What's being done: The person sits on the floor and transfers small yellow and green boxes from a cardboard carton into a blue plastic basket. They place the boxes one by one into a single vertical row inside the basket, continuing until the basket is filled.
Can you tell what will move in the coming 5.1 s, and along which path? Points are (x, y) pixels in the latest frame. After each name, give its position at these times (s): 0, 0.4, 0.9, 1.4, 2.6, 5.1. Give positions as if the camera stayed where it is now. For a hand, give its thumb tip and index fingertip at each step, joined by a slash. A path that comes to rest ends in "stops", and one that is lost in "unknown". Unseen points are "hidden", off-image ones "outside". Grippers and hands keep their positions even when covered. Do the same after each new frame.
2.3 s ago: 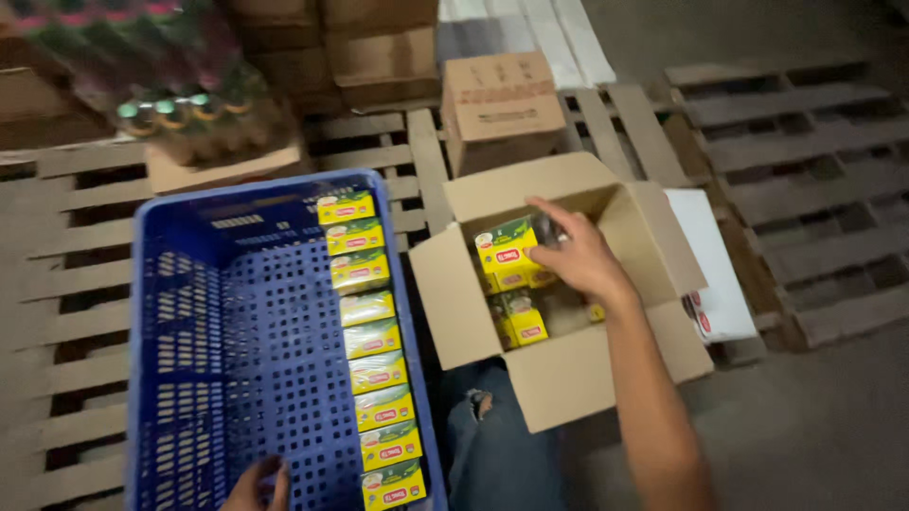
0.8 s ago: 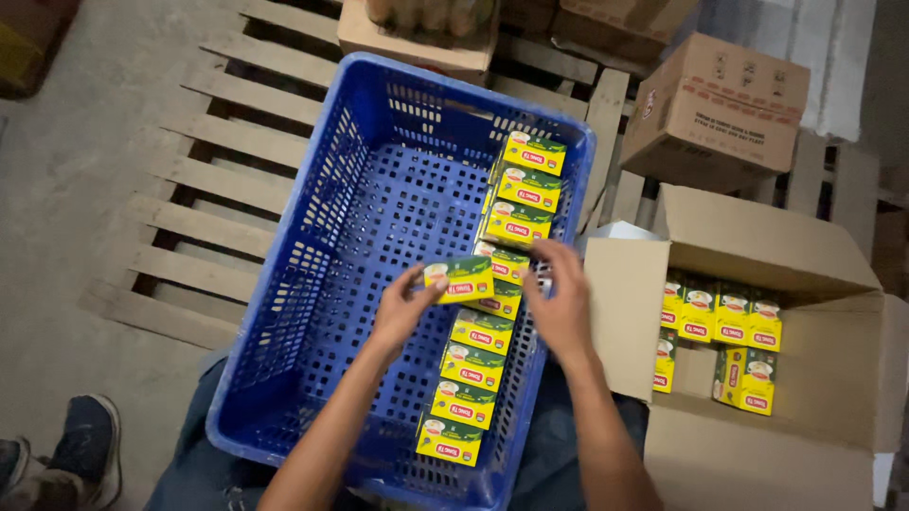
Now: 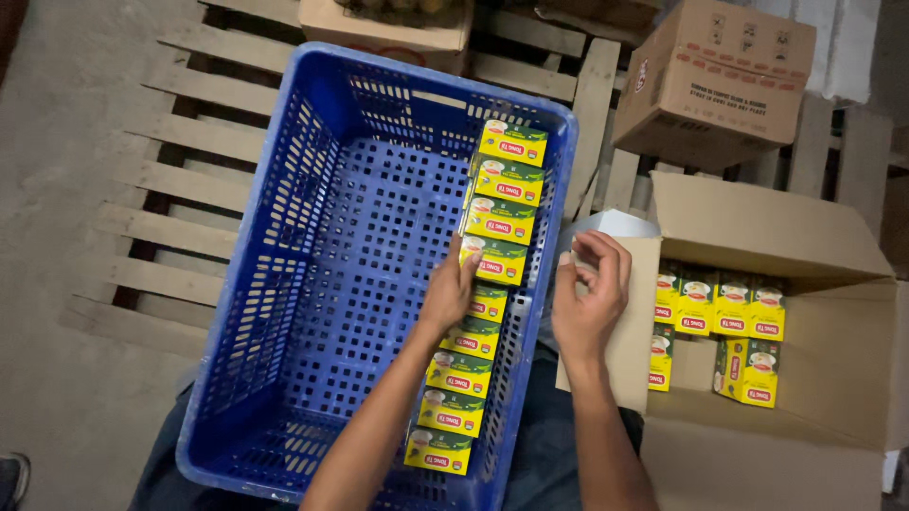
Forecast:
left hand: (489, 251)/(467, 236) (479, 284)/(483, 220) (486, 280)/(489, 227) (478, 271)/(504, 235) (467, 228)/(464, 201) unknown
right hand: (569, 257)/(581, 238) (576, 256)/(589, 234) (577, 259)/(586, 236) (579, 260)/(588, 239) (579, 261)/(588, 242) (734, 342)/(745, 315)

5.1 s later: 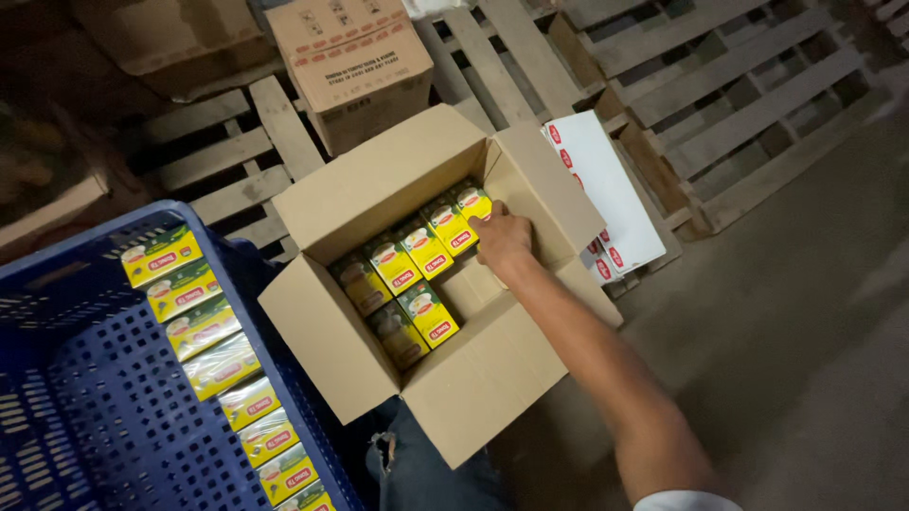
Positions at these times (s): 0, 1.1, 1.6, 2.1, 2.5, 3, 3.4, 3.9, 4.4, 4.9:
yellow and green tea box: (500, 267) (503, 274) (505, 269) (383, 279) (188, 423) (159, 503) (188, 475) (222, 426) (224, 422) (248, 407)
right hand: (481, 253)/(475, 227) (469, 254)/(487, 227) (465, 248)/(499, 226) (398, 247)/(427, 244) (234, 406)/(228, 349) outside/(153, 455) (209, 382)/(209, 346) (229, 357)/(226, 328) (215, 370)/(211, 338) (221, 365)/(217, 332)

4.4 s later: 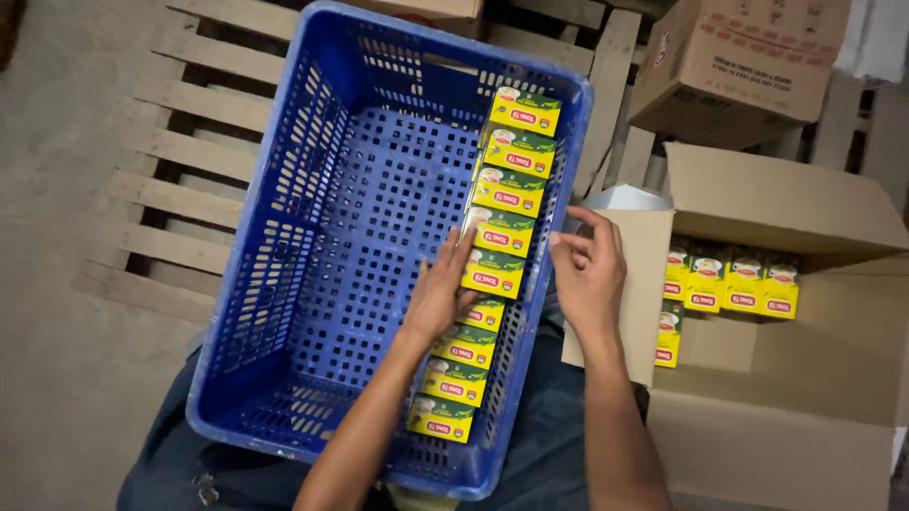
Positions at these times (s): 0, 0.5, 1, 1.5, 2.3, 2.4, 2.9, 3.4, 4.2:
yellow and green tea box: (668, 336) (668, 336) (668, 336) (668, 336) (668, 336) (668, 336) (668, 336) (669, 344) (758, 359)
left hand: (483, 296)/(475, 228) (488, 294)/(504, 233) (485, 300)/(509, 227) (509, 299)/(511, 227) (417, 303)/(408, 279) (395, 326)/(381, 303) (384, 330)/(377, 309) (393, 328)/(386, 303) (392, 335)/(382, 307)
right hand: (557, 240)/(572, 214) (564, 240)/(580, 213) (564, 240)/(577, 215) (602, 256)/(610, 237) (761, 345)/(762, 326) (730, 325)/(737, 318) (647, 302)/(699, 270) (643, 306)/(703, 259) (743, 329)/(752, 283)

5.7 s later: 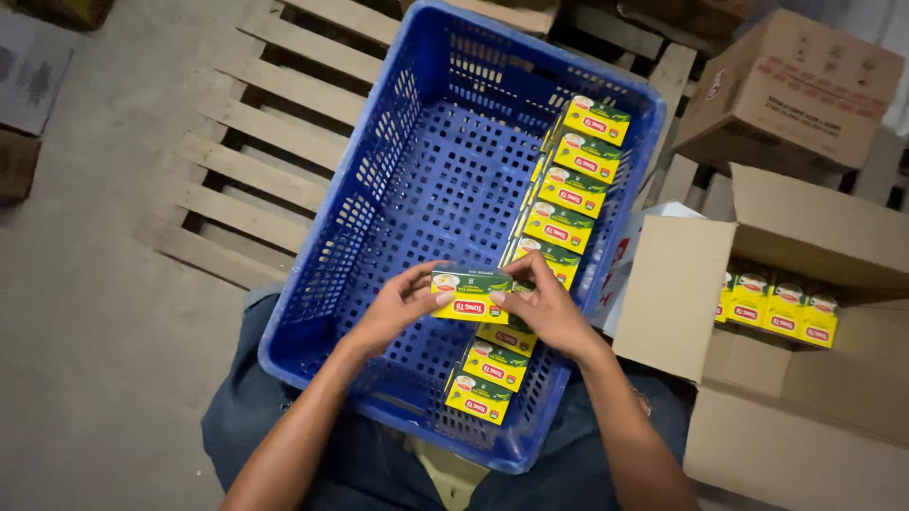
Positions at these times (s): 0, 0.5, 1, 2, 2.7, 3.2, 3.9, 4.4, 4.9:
yellow and green tea box: (470, 295) (469, 301) (502, 294) (532, 301) stops
left hand: (450, 298)/(450, 264) (451, 294)/(436, 270) (494, 287)/(476, 269) (513, 317)/(525, 251) (510, 299)/(538, 263) (515, 305)/(552, 273) (515, 331)/(551, 279) (518, 320)/(516, 264) (443, 298)/(430, 267)
right hand: (495, 297)/(504, 270) (598, 232)/(609, 213) (628, 229)/(642, 216) (623, 235)/(633, 217) (618, 233)/(622, 214) (612, 235)/(618, 215) (633, 243)/(639, 224) (784, 351)/(789, 330) (711, 334)/(735, 270)

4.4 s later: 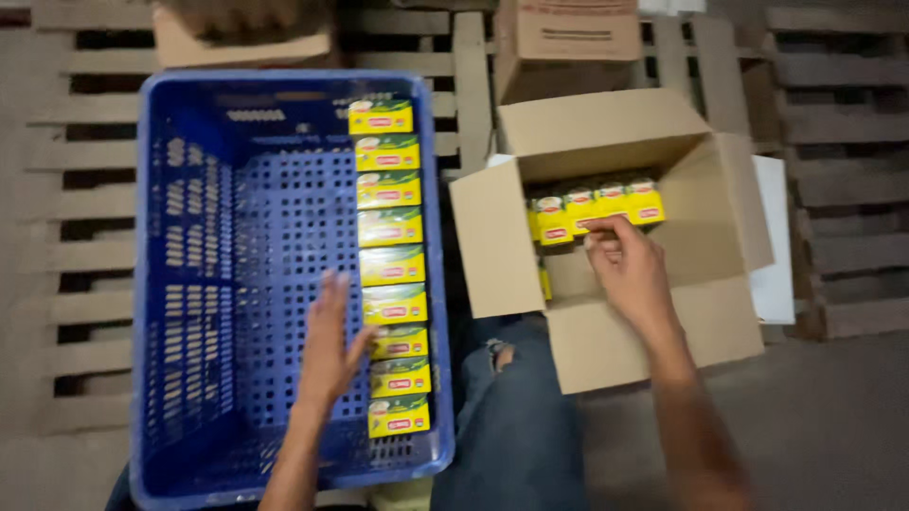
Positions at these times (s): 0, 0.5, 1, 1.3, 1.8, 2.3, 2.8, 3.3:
yellow and green tea box: (552, 220) (552, 220) (544, 228) (558, 242) (618, 225) (463, 224) (317, 332) (318, 335)
left hand: (376, 331)/(347, 281) (314, 341)/(293, 318) (322, 342)/(303, 321) (314, 349)/(293, 325) (319, 360)/(301, 330) (308, 379)/(299, 343) (303, 349)/(292, 311) (296, 343)/(287, 317)
right hand: (589, 248)/(584, 229) (562, 255)/(556, 192) (552, 258)/(545, 201) (563, 274)/(541, 207) (612, 208)/(610, 185) (482, 218)/(489, 172) (329, 327)/(332, 294) (340, 293)/(347, 264)

